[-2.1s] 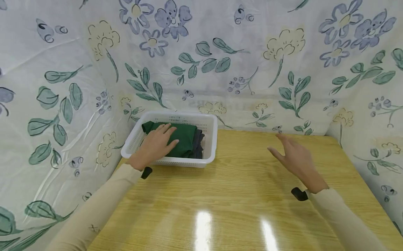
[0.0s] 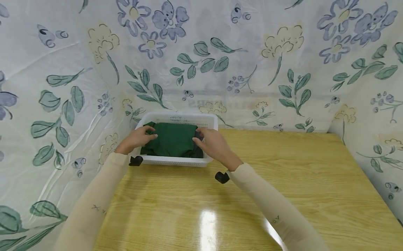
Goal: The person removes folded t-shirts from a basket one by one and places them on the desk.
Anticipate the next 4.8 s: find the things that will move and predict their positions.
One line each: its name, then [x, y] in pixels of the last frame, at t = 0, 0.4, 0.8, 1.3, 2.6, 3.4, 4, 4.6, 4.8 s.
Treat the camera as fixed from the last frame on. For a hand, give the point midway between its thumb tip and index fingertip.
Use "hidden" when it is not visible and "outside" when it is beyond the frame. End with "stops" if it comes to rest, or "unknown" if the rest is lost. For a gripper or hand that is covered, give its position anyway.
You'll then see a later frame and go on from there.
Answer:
folded green t-shirt: [173, 139] [173, 139] [173, 139] [171, 140] [171, 140] [171, 141] [173, 137] [177, 134] [180, 133]
left hand: [147, 132] [146, 131] [146, 133] [146, 134] [149, 134] [151, 136] [151, 131] [156, 127] [159, 126]
right hand: [185, 135] [177, 137] [175, 137] [179, 133] [173, 139] [173, 139] [176, 134] [183, 130] [187, 128]

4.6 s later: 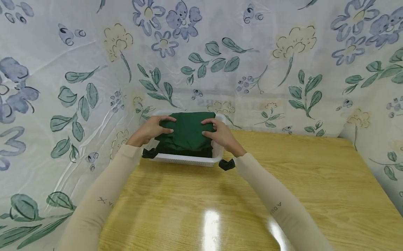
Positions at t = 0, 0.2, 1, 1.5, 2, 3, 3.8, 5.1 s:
folded green t-shirt: [187, 132] [191, 130] [206, 127] [218, 125] [231, 125] [253, 130] [257, 141] [254, 148]
left hand: [165, 125] [168, 124] [182, 122] [192, 120] [206, 119] [231, 123] [237, 133] [229, 146]
right hand: [192, 128] [195, 127] [210, 125] [222, 124] [236, 124] [258, 131] [258, 140] [256, 146]

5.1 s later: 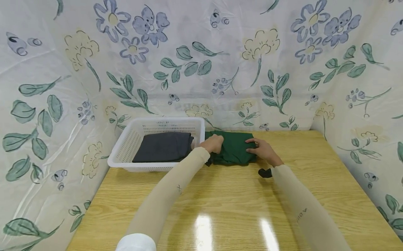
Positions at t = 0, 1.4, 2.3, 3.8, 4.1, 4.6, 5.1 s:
left hand: [210, 148] [209, 134] [186, 131] [148, 133] [142, 134] [140, 136] [141, 139]
right hand: [235, 146] [232, 136] [206, 132] [170, 139] [165, 143] stops

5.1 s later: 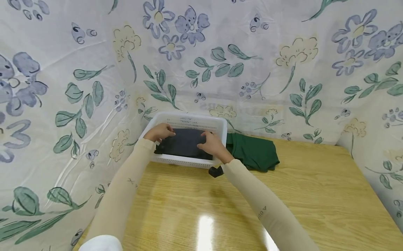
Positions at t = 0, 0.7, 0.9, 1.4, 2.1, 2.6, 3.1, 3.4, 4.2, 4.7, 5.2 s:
folded dark gray t-shirt: [185, 143] [184, 143] [185, 142] [183, 142] [186, 137] [190, 135] [195, 133] [200, 133] [212, 131] [221, 132] [232, 131]
left hand: [165, 133] [162, 136] [162, 136] [163, 138] [164, 131] [165, 129] [170, 128] [174, 128] [185, 127] [193, 127] [204, 127]
right hand: [189, 140] [189, 141] [189, 140] [185, 140] [187, 133] [192, 130] [198, 129] [203, 128] [217, 127] [227, 127] [237, 128]

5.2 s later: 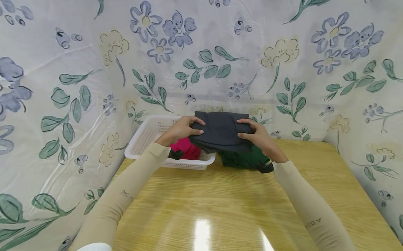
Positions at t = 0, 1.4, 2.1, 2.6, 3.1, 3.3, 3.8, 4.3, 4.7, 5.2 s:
folded dark gray t-shirt: [220, 131] [248, 131] [261, 137] [270, 142] [278, 144] [281, 146] [289, 148] [294, 151] [296, 153] [296, 155]
left hand: [194, 128] [219, 130] [233, 135] [242, 139] [250, 142] [253, 144] [262, 147] [268, 149] stops
right hand: [227, 128] [252, 129] [267, 134] [275, 138] [282, 140] [285, 142] [292, 145] [298, 148] [299, 150] [298, 152]

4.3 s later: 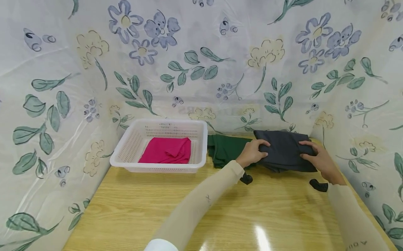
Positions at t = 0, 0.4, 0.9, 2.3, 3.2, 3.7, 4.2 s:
left hand: [258, 149] [260, 150] [259, 151] [252, 153] [245, 142] [233, 142] [219, 137]
right hand: [286, 147] [288, 148] [286, 150] [289, 148] [273, 140] [256, 139] [238, 138]

